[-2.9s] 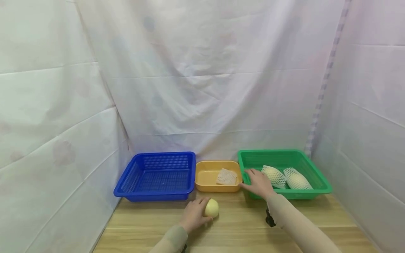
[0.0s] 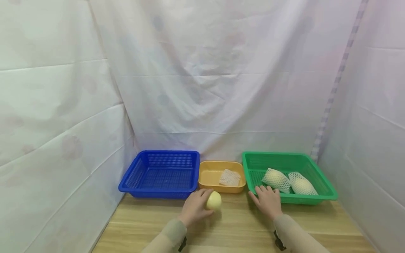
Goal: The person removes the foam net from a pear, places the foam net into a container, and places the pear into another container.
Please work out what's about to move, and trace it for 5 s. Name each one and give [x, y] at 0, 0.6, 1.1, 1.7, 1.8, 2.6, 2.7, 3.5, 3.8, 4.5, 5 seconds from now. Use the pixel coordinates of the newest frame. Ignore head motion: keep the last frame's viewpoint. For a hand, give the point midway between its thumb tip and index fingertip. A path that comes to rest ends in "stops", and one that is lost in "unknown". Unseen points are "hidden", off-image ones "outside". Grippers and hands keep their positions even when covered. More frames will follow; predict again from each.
bare pale yellow pear: [213, 201] [212, 193] [205, 181] [197, 175] [195, 173] [188, 166] [188, 166] [185, 162] [185, 161] [187, 166] [187, 173]
left hand: [213, 203] [212, 195] [206, 183] [197, 176] [195, 174] [189, 167] [189, 166] [185, 162] [186, 161] [187, 167] [188, 175]

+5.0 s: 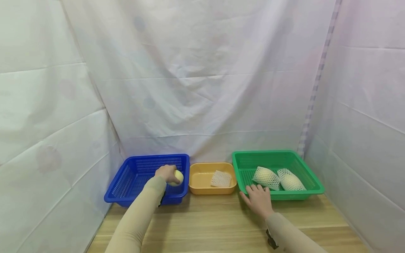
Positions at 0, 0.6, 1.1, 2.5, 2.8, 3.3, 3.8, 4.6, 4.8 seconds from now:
bare pale yellow pear: [177, 178] [176, 182] [176, 183] [175, 187] [175, 187] [174, 187] stops
left hand: [177, 179] [177, 183] [178, 184] [176, 189] [175, 189] [175, 182] [179, 173] [182, 194] [182, 196]

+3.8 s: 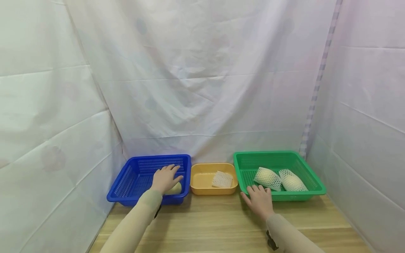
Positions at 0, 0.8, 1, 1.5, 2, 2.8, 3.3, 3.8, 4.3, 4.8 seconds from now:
left hand: [181, 173] [183, 194] [183, 196] stops
right hand: [245, 195] [246, 196] [246, 195] [245, 195] [245, 194] [246, 190] [249, 177] [257, 168] [260, 165] [262, 168]

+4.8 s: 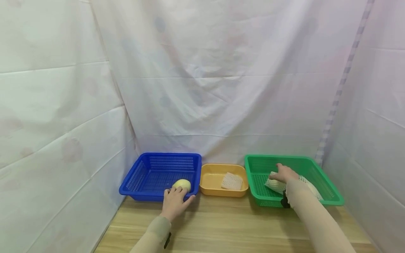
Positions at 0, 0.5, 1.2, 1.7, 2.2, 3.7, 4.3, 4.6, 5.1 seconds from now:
right hand: [274, 173] [275, 177] [276, 180] [277, 185] [276, 186] [277, 186] [277, 184] stops

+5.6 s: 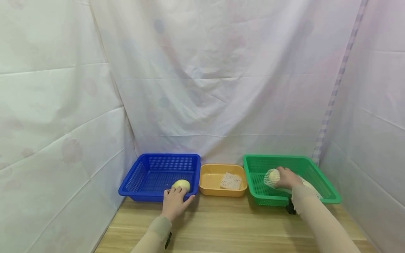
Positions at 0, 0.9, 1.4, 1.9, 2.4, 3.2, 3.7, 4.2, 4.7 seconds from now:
pear in white foam net: [274, 178] [275, 173] [274, 171] [273, 170] [271, 169] [263, 171] [261, 171] [256, 172] [253, 173]
right hand: [277, 179] [278, 175] [276, 172] [275, 171] [274, 170] [265, 173] [262, 172] [257, 173] [254, 174]

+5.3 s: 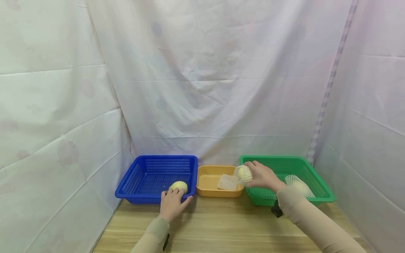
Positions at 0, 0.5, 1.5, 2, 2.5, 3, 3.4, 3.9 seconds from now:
pear in white foam net: [244, 174] [240, 178] [233, 184] [229, 189] [227, 197] [225, 206] [225, 211] [224, 213]
right hand: [245, 176] [241, 179] [234, 185] [231, 190] [229, 198] [226, 207] [226, 213] [225, 215]

